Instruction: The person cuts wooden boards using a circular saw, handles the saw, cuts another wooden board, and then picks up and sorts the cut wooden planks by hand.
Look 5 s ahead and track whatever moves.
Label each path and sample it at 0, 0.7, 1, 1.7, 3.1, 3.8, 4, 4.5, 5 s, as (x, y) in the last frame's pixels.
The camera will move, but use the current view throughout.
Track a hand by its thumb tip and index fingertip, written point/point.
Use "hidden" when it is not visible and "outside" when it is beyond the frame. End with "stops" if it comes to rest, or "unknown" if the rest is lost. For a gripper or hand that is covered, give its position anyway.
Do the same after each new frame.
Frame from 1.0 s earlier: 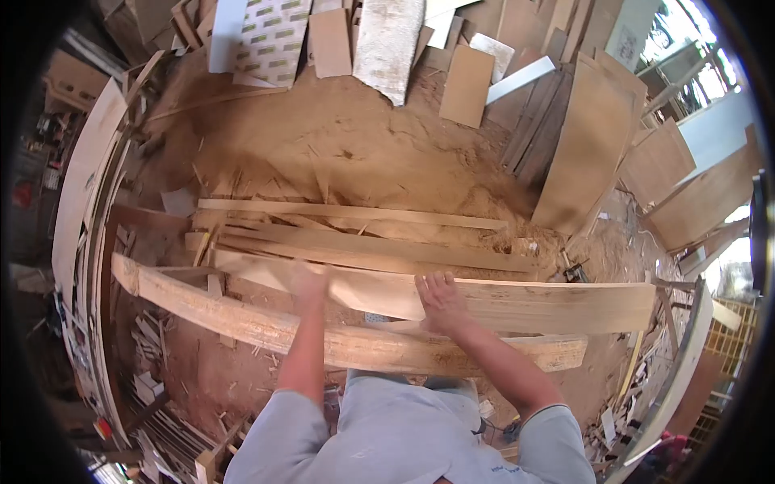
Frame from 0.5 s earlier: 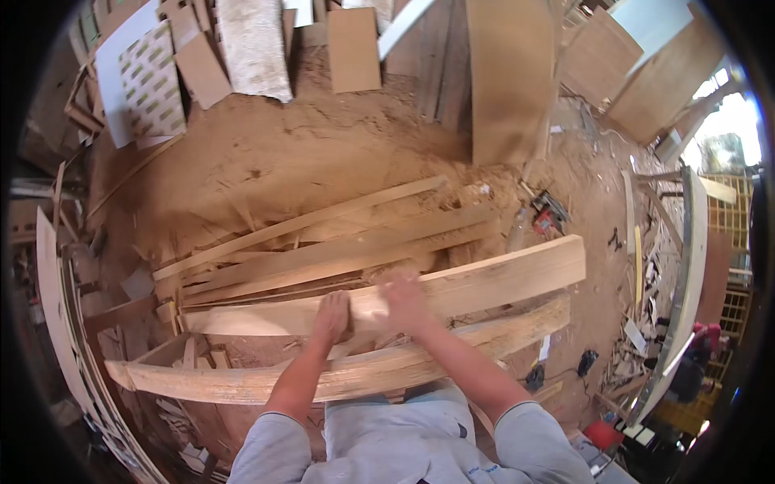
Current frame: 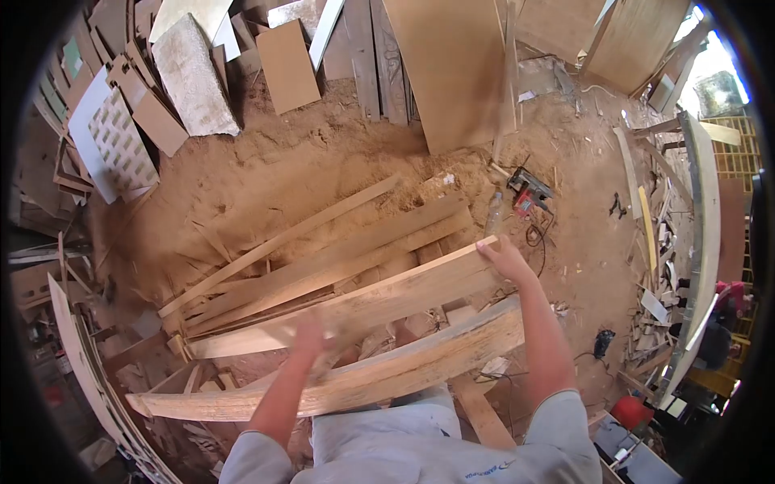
pale wide wooden plank: (361, 307) (367, 296) (273, 390) stops
thick sawdust-covered wooden plank: (333, 258) (333, 258) (333, 258) (333, 258) (378, 249) (348, 383) (333, 444) outside outside
left hand: (334, 338)/(318, 308) (465, 317)/(455, 297) (463, 315)/(453, 296) (485, 307)/(475, 301) (513, 268)/(502, 267) (475, 333)/(460, 301) (455, 386)/(448, 353) outside/(414, 462) (390, 436)/(385, 395)
right hand: (479, 244)/(496, 238) (465, 260)/(466, 250) (490, 270)/(483, 272) (511, 294)/(506, 297) (471, 215)/(469, 213) (518, 302)/(494, 268) (542, 382)/(521, 330) (481, 467)/(484, 449) (489, 435)/(471, 411)

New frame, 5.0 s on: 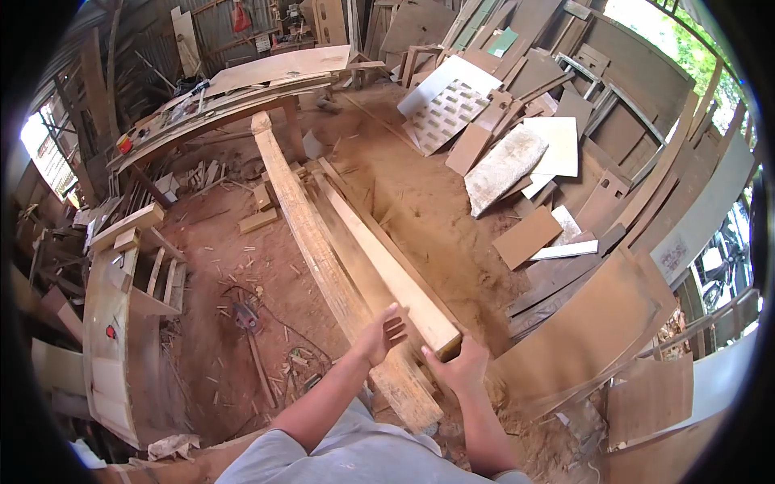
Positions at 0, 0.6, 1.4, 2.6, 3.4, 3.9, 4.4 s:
thick sawdust-covered wooden plank: (369, 252) (371, 248) (380, 270) (338, 274) (339, 287) (335, 280) (314, 231)
left hand: (393, 307)/(398, 312) (390, 270)/(404, 276) (371, 274)/(392, 282) (331, 299)/(371, 300) (376, 346)/(361, 334) (389, 389)/(377, 370) (282, 372)/(276, 370)
right hand: (426, 350)/(452, 327) (434, 318)/(443, 273) (493, 411)/(513, 385) (485, 483)/(501, 466) (441, 454)/(461, 443) (397, 398)/(394, 375) (354, 343)/(354, 319)

